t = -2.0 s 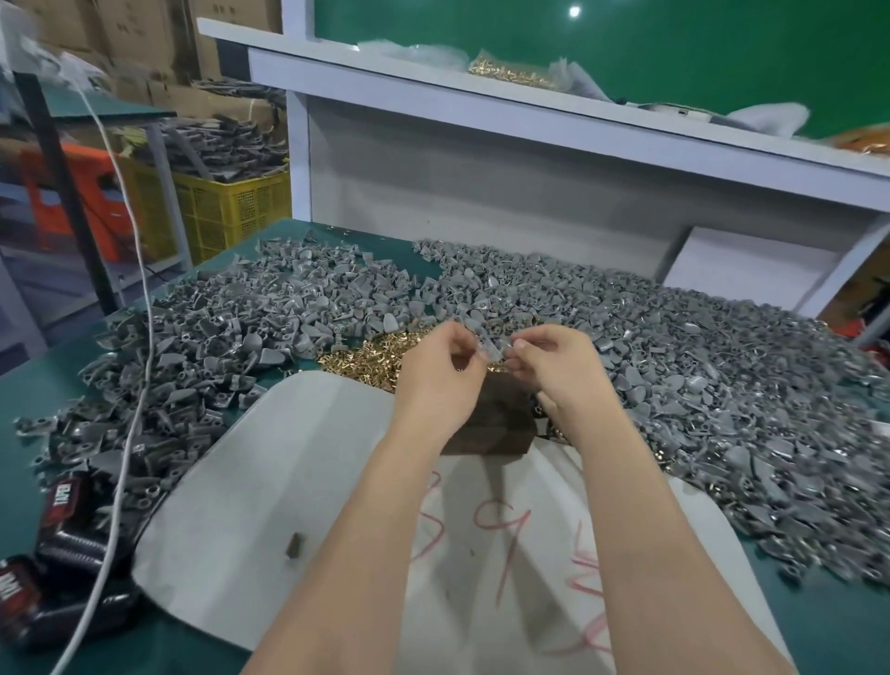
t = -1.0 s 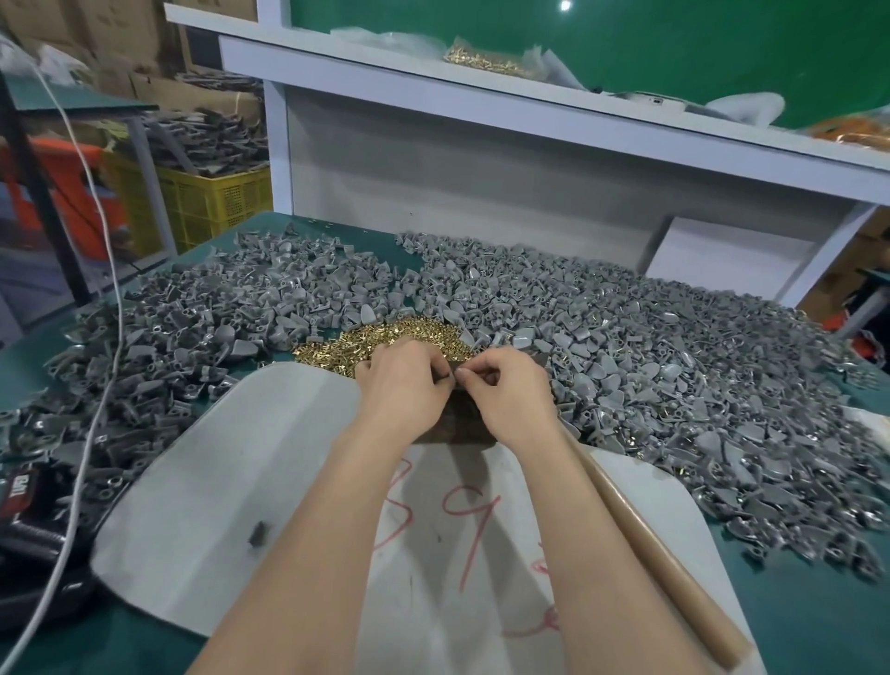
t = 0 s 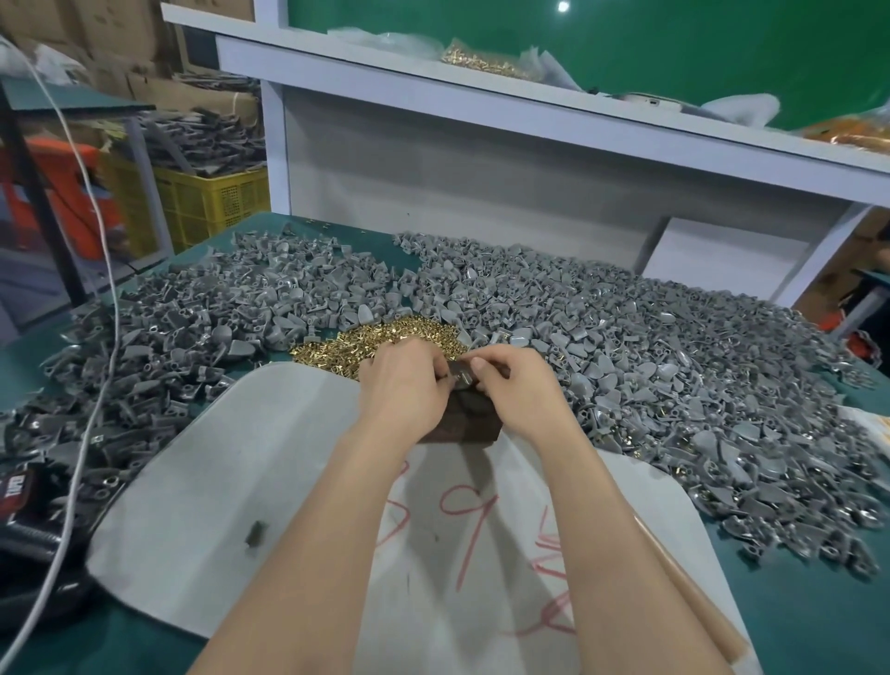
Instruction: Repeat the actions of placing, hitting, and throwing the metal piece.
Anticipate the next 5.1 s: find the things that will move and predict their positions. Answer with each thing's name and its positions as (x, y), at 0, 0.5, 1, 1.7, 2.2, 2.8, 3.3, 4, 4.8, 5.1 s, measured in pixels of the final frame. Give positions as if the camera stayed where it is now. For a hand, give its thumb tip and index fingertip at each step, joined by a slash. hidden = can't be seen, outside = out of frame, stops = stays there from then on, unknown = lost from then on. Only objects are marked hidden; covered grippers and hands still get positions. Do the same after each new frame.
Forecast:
wooden-handled hammer: (670, 566) (670, 566) (670, 566) (670, 566) (553, 360) (509, 347) (524, 334) (538, 388) (620, 517) (620, 517)
left hand: (449, 367)/(450, 377) (444, 366)/(450, 376) (443, 367)/(449, 375) (447, 370)/(450, 378) (447, 373)/(450, 377) (447, 374)/(448, 381) (449, 372)/(447, 378) (444, 363)/(448, 371) (277, 326)/(260, 309) (278, 325)/(259, 310)
right hand: (473, 361)/(457, 363) (463, 363)/(457, 366) (465, 366)/(461, 375) (497, 358)/(499, 347) (543, 374)/(549, 375) (515, 359)/(503, 306) (523, 347)/(517, 289) (527, 385)/(533, 376) (306, 348)/(297, 346) (314, 336)/(313, 342)

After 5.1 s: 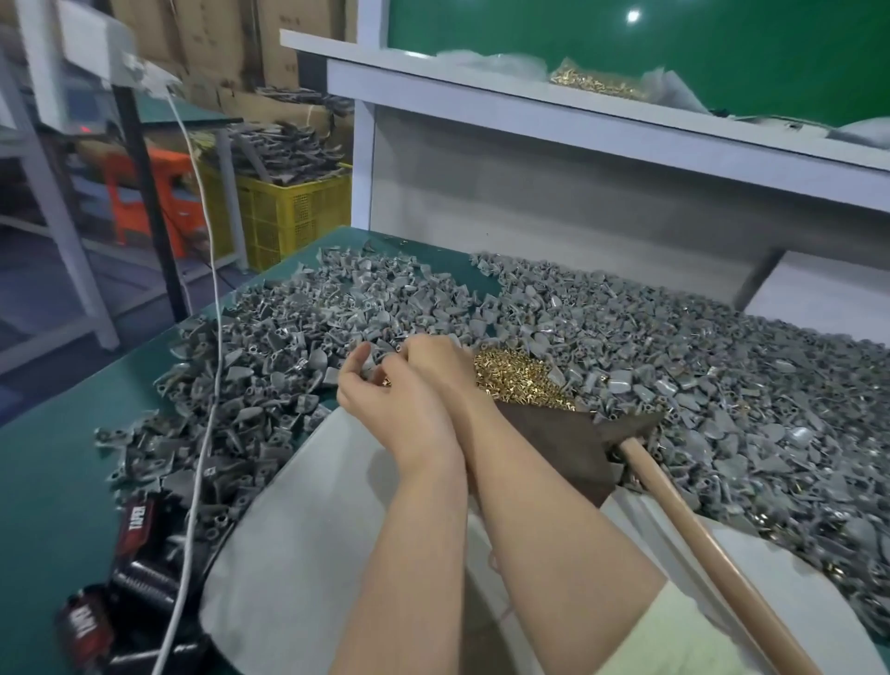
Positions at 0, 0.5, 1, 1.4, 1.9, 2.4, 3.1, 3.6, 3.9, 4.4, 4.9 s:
wooden-handled hammer: (691, 529) (691, 529) (691, 529) (691, 529) (691, 529) (691, 529) (691, 529) (691, 529) (691, 529) (691, 529) (651, 469)
small grey metal piece: hidden (509, 346) (427, 327) (428, 329) (455, 327) (572, 432) (565, 425) (561, 424) (562, 426) (564, 427) (570, 437)
left hand: (381, 359)/(365, 344) (502, 346)/(507, 329) (421, 336)/(418, 331) (423, 340)/(419, 333) (453, 334)/(456, 327) (554, 413)/(560, 416) (556, 420)/(562, 430) (555, 425)/(558, 427) (554, 422)/(560, 428) (554, 426)/(560, 431) (556, 428)/(564, 437)
right hand: (405, 366)/(403, 371) (508, 365)/(503, 332) (468, 394)/(491, 387) (486, 382)/(488, 371) (504, 358)/(498, 363) (600, 403)/(602, 395) (570, 422)/(565, 424) (573, 415)/(569, 420) (574, 422)/(571, 432) (573, 422)/(568, 429) (642, 484)/(664, 501)

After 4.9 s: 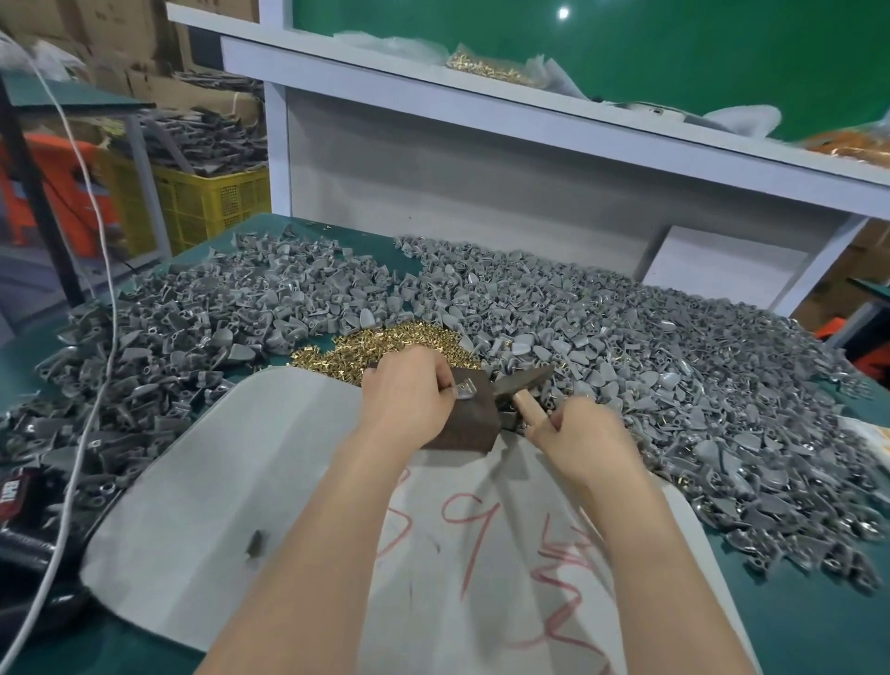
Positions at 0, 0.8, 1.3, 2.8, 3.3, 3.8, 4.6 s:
wooden-handled hammer: (531, 411) (544, 344) (514, 378) (562, 456) stops
left hand: (451, 382)/(457, 390) (451, 386)/(454, 391) (449, 382)/(452, 389) (320, 301)/(309, 274) (284, 305)/(273, 273) (295, 310)/(285, 280) (319, 296)/(318, 285)
right hand: (532, 428)/(551, 441) (536, 358)/(535, 310) (512, 387)/(498, 338) (337, 317)/(337, 309) unknown

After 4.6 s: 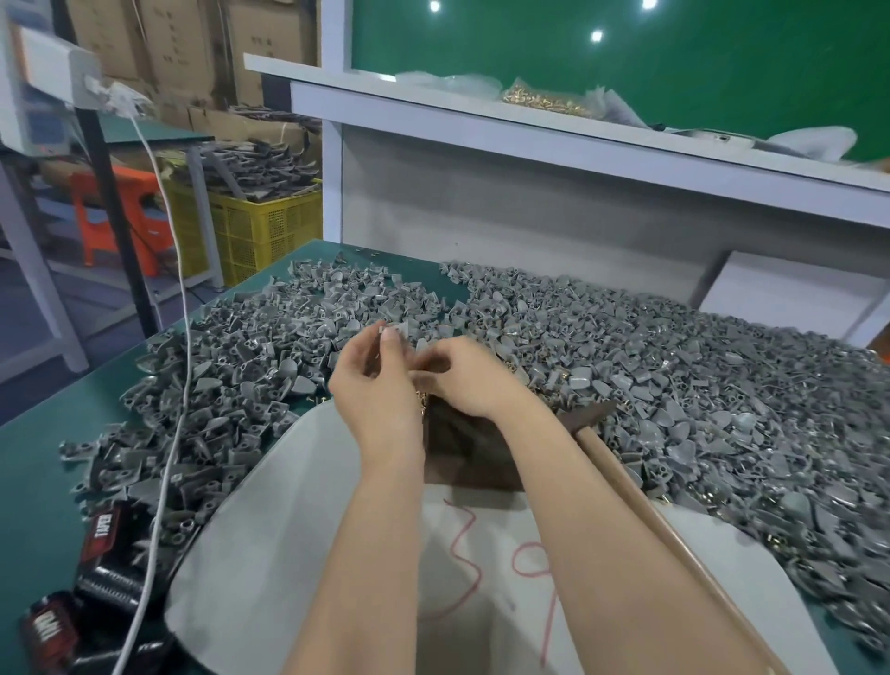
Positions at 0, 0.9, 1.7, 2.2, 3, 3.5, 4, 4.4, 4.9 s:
wooden-handled hammer: (642, 507) (642, 507) (642, 507) (642, 507) (576, 430) (625, 412) (646, 397) (607, 436) (659, 398)
small grey metal piece: (394, 330) (441, 334) (509, 415) (511, 418) (518, 424) stops
left hand: (386, 332)/(386, 322) (435, 336)/(437, 335) (500, 408)/(507, 411) (504, 408)/(506, 412) (501, 410)/(507, 414) (505, 416)/(507, 417) (506, 414)/(508, 421) (506, 417)/(507, 426) (505, 417)/(502, 426)
right hand: (401, 374)/(405, 371) (455, 358)/(451, 367) (517, 412)/(510, 413) (525, 409)/(519, 416) (582, 401)/(573, 392) (597, 415)/(610, 417) (601, 381)/(592, 371) (568, 409)/(562, 383) (599, 378)/(597, 345)

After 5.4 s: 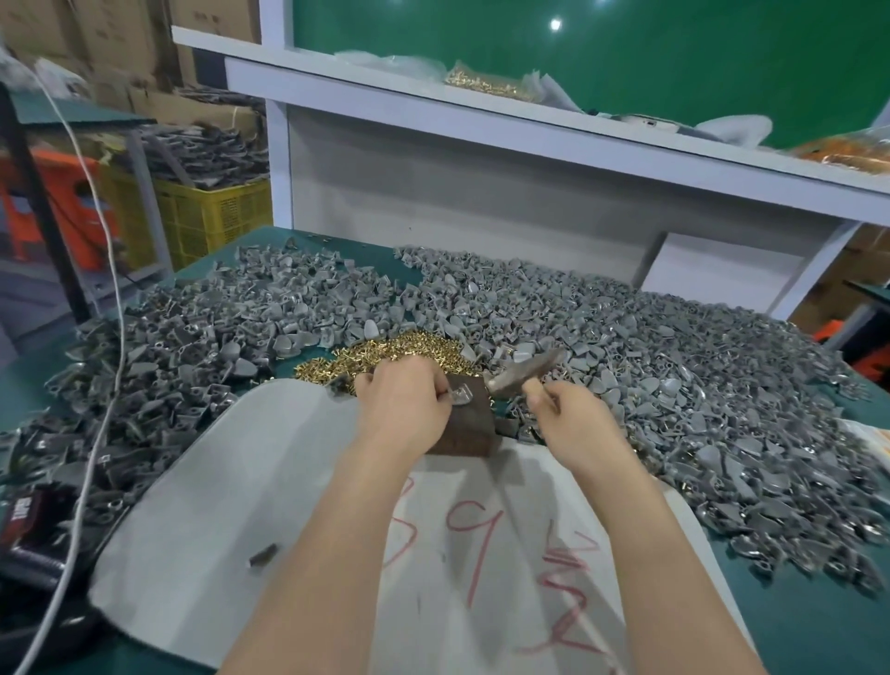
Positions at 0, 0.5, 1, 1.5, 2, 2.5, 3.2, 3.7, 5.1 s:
wooden-handled hammer: (537, 390) (495, 389) stops
small grey metal piece: hidden hidden hidden (452, 350) (357, 310) (373, 311) (393, 320) stops
left hand: (442, 385)/(451, 387) (412, 321)/(408, 300) (303, 328)/(291, 300) (445, 346)/(450, 333) (357, 317)/(350, 304) (369, 320)/(363, 304) (384, 327)/(385, 315) (386, 329)/(386, 316) (377, 328)/(381, 315)
right hand: (528, 386)/(541, 418) (524, 317)/(537, 303) (325, 359)/(325, 363) (446, 331)/(445, 343) (418, 369)/(429, 359) (422, 365)/(431, 366) (409, 373)/(426, 369) (407, 366)/(423, 365) (391, 330)/(395, 328)

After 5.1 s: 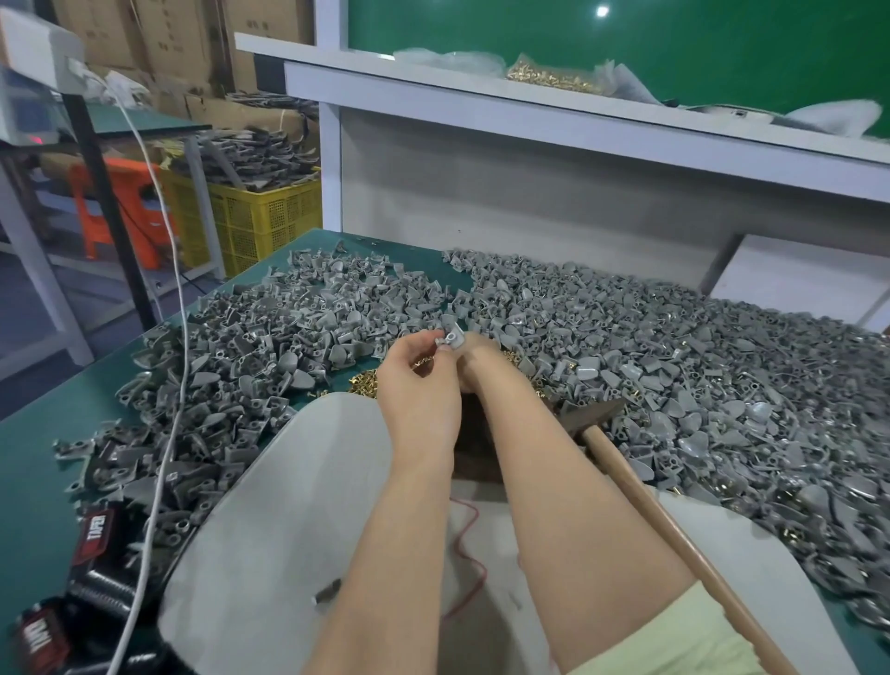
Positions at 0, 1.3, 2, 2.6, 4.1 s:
wooden-handled hammer: (652, 515) (652, 515) (652, 515) (652, 515) (645, 404)
small grey metal piece: (452, 337) (511, 408) (519, 408) (511, 408) (518, 415)
left hand: (440, 343)/(445, 330) (497, 396)/(507, 401) (495, 398)/(506, 402) (493, 397)/(506, 402) (501, 405)/(506, 407)
right hand: (448, 342)/(450, 339) (516, 400)/(513, 405) (537, 395)/(520, 386) (521, 404)/(507, 397) (620, 407)/(627, 394)

